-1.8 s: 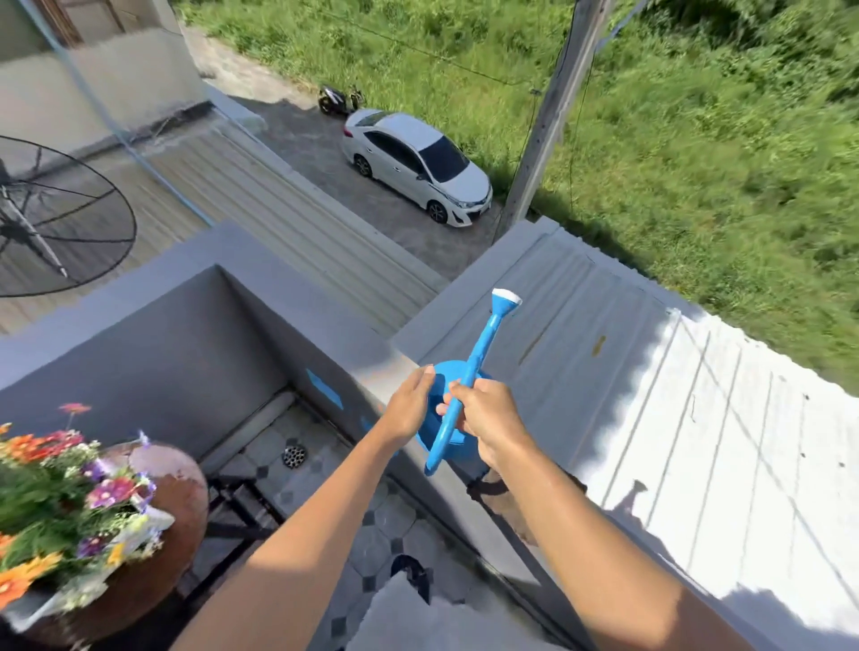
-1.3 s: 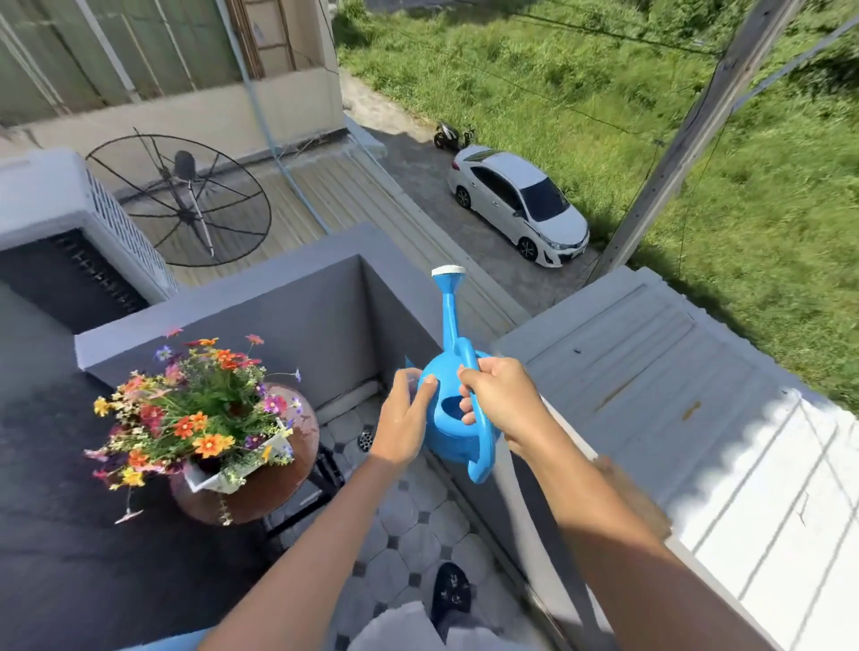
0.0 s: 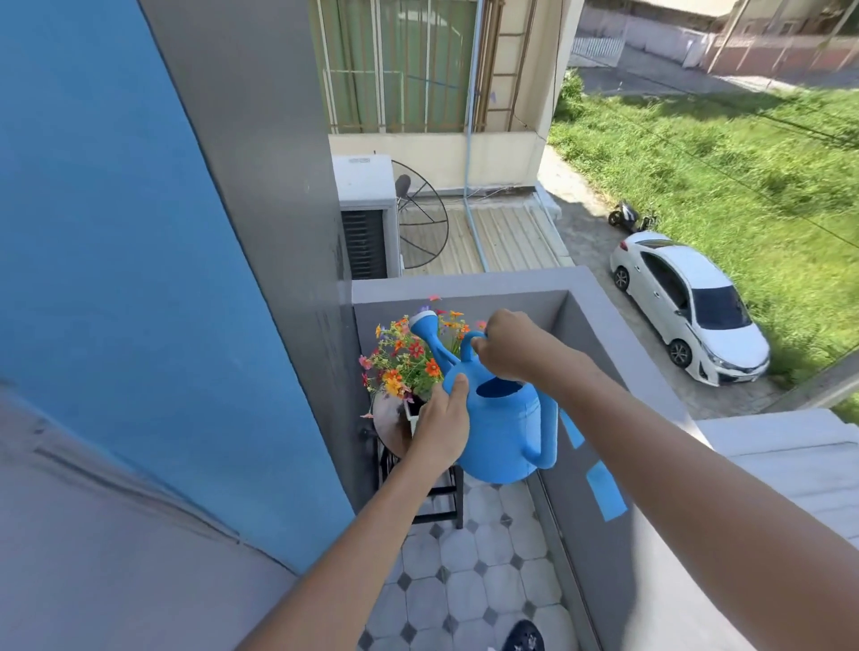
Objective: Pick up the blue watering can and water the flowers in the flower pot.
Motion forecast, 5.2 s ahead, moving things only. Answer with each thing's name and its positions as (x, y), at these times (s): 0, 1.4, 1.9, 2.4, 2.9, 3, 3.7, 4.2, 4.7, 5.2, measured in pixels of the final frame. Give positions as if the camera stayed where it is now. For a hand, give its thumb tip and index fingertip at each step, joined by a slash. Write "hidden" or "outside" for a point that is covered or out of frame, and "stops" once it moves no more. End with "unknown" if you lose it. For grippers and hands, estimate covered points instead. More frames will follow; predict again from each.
blue watering can: (497, 416) (526, 421) (492, 436) (535, 445) (574, 478) (575, 483) (529, 475) (509, 476) (536, 459) (549, 443)
left hand: (461, 372)/(458, 387) (494, 372)/(488, 400) (457, 386)/(445, 406) (503, 390)/(493, 415) (542, 423)/(514, 424) (541, 427)/(527, 437) (494, 421)/(486, 443) (472, 425)/(461, 447) (500, 409)/(489, 433) (518, 390)/(502, 411)
right hand: (480, 336)/(499, 348) (514, 337)/(527, 352) (473, 347)/(495, 361) (524, 356)/(537, 373) (562, 389)/(580, 406) (562, 393)/(578, 410) (508, 381)/(523, 398) (487, 380)/(506, 398) (530, 369)/(532, 389) (537, 362)/(549, 376)

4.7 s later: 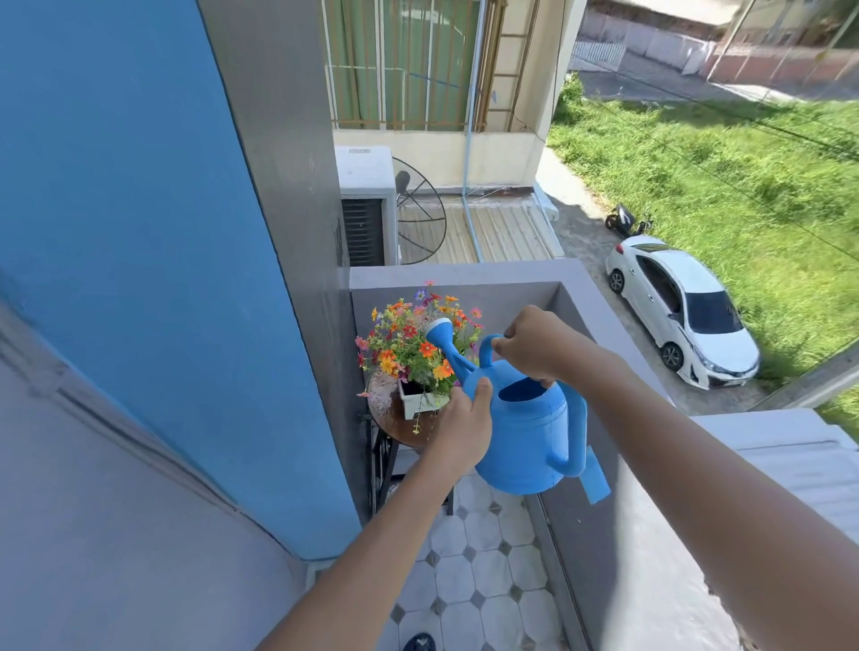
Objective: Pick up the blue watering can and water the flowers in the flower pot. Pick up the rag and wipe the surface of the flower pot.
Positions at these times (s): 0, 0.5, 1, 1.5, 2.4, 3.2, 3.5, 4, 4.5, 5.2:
blue watering can: (518, 424) (531, 413) (523, 386) (502, 397) (548, 424) (554, 403) (627, 423) (720, 455) stops
left hand: (486, 376)/(475, 402) (503, 360)/(488, 383) (495, 336)/(488, 364) (475, 349)/(466, 374) (531, 365)/(514, 385) (549, 366)/(537, 364) (629, 405)/(623, 401) (725, 420)/(729, 424) (720, 420)/(724, 419) (812, 541)/(802, 535)
right hand: (515, 339)/(516, 359) (522, 334)/(532, 348) (515, 309)/(528, 320) (485, 318)/(500, 327) (542, 339)/(558, 354) (580, 349)/(579, 374) (672, 386)/(662, 396) (772, 423)/(758, 421) (764, 427)/(745, 424) (822, 581)/(826, 570)

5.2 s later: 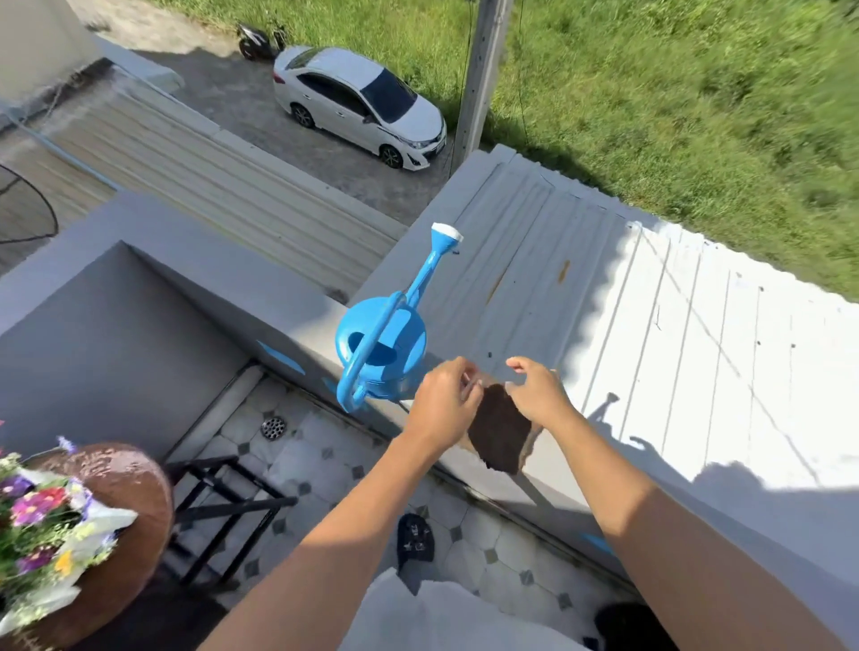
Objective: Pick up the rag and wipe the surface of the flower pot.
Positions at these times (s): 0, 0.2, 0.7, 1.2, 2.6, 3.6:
brown rag: (502, 427) (497, 422) (416, 442) (92, 643) (126, 484) outside
white pot with colorful flowers: (43, 544) (43, 544) (43, 544) (43, 544) outside outside
left hand: (479, 383)/(473, 378) (483, 428)/(459, 401) (389, 448)/(391, 446) (63, 593)/(57, 561) (68, 541)/(74, 533) outside
right hand: (509, 385)/(509, 366) (501, 419)/(518, 385) (436, 450)/(431, 441) (160, 603)/(96, 560) (135, 469)/(149, 453) outside

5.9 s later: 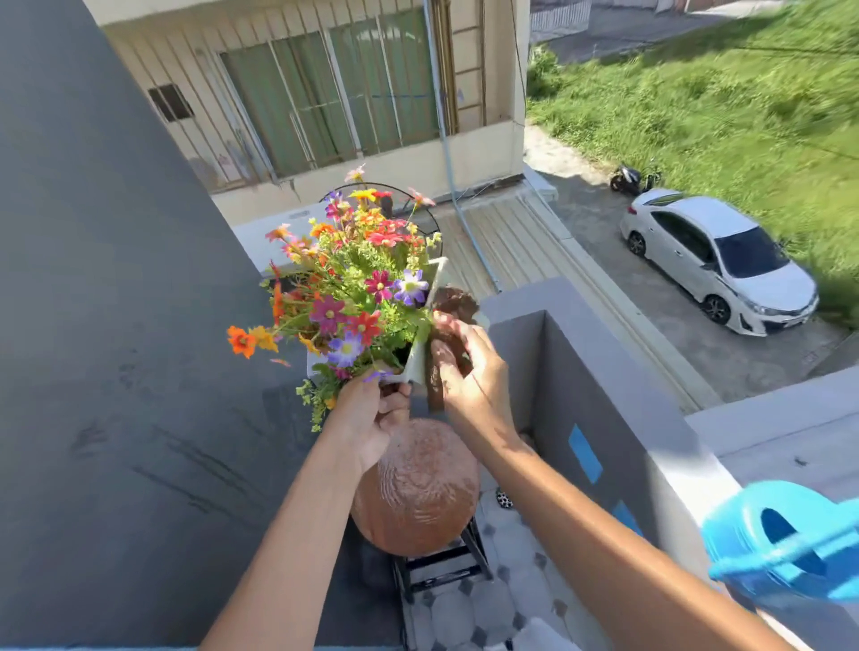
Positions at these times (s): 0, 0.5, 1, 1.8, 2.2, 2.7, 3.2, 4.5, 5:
brown rag: (448, 341) (443, 342) (441, 342) (476, 314) (446, 331) (459, 313) (507, 312) (457, 340) (470, 301)
white pot with colorful flowers: (365, 306) (362, 304) (358, 303) (369, 302) (357, 287) (366, 286) (403, 300) (397, 288) (383, 286)
left hand: (391, 379)/(390, 381) (389, 376)/(403, 378) (392, 375)/(391, 376) (395, 371)/(393, 378) (380, 368)/(378, 365) (380, 361)/(384, 374) (339, 354)/(344, 363) (404, 350)/(421, 369) (381, 344)/(405, 362)
right hand: (437, 353)/(433, 325) (438, 333)/(440, 315) (437, 353)/(435, 334) (480, 293)/(477, 283) (436, 345)/(441, 313) (488, 348)/(487, 326) (500, 302)/(494, 299) (447, 330)/(450, 321) (461, 297)/(473, 264)

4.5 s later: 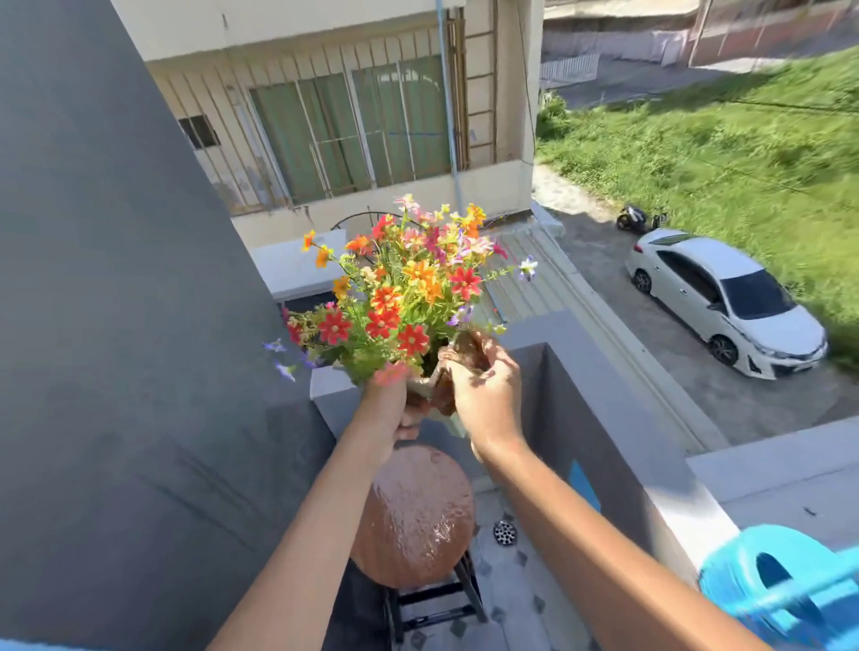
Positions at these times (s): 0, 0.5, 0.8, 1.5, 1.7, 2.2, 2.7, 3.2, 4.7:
brown rag: (456, 368) (471, 331) (461, 380) (450, 380) (442, 381) (484, 350) (434, 375) (478, 289) (443, 333)
white pot with colorful flowers: (403, 315) (390, 313) (381, 311) (370, 295) (365, 294) (380, 303) (372, 295) (377, 298) (359, 286)
left hand: (406, 374)/(421, 393) (384, 368)/(407, 386) (373, 375)/(377, 380) (360, 368)/(373, 365) (366, 368)/(380, 368) (381, 375)/(389, 385) (376, 367)/(385, 370) (388, 365)/(399, 378) (383, 361)/(387, 363)
right hand: (448, 357)/(451, 349) (462, 327)/(475, 296) (458, 400)/(452, 365) (449, 403)/(439, 368) (438, 388)/(434, 356) (484, 355)/(481, 350) (427, 391)/(427, 364) (480, 289)/(478, 272) (434, 350)/(429, 320)

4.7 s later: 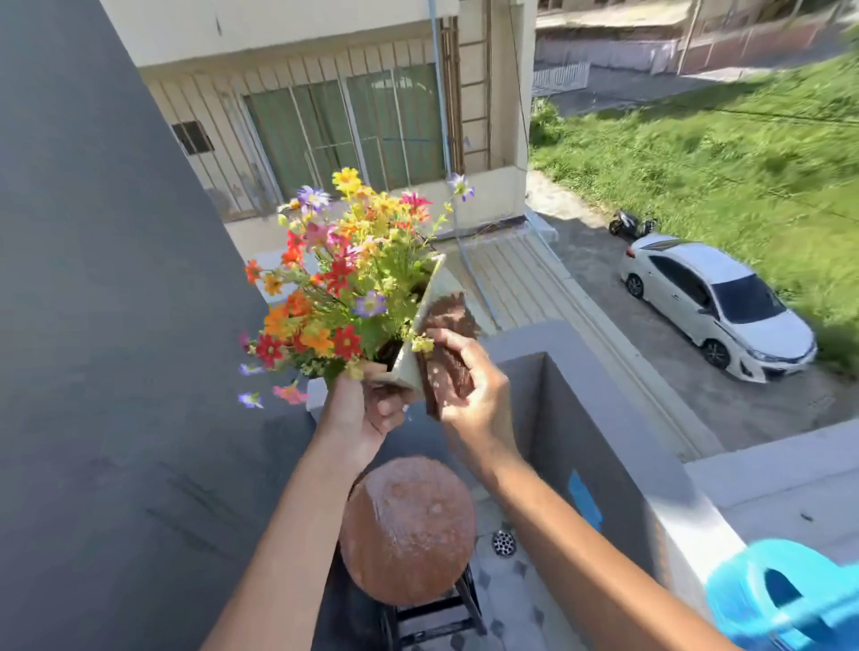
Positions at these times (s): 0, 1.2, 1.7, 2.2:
brown rag: (448, 349) hidden hidden (448, 399)
white pot with colorful flowers: (361, 301) (412, 342) (407, 339) (403, 337)
left hand: (386, 377)/(390, 380) (339, 386)/(353, 404) (339, 394)/(351, 409) (417, 373)/(431, 404)

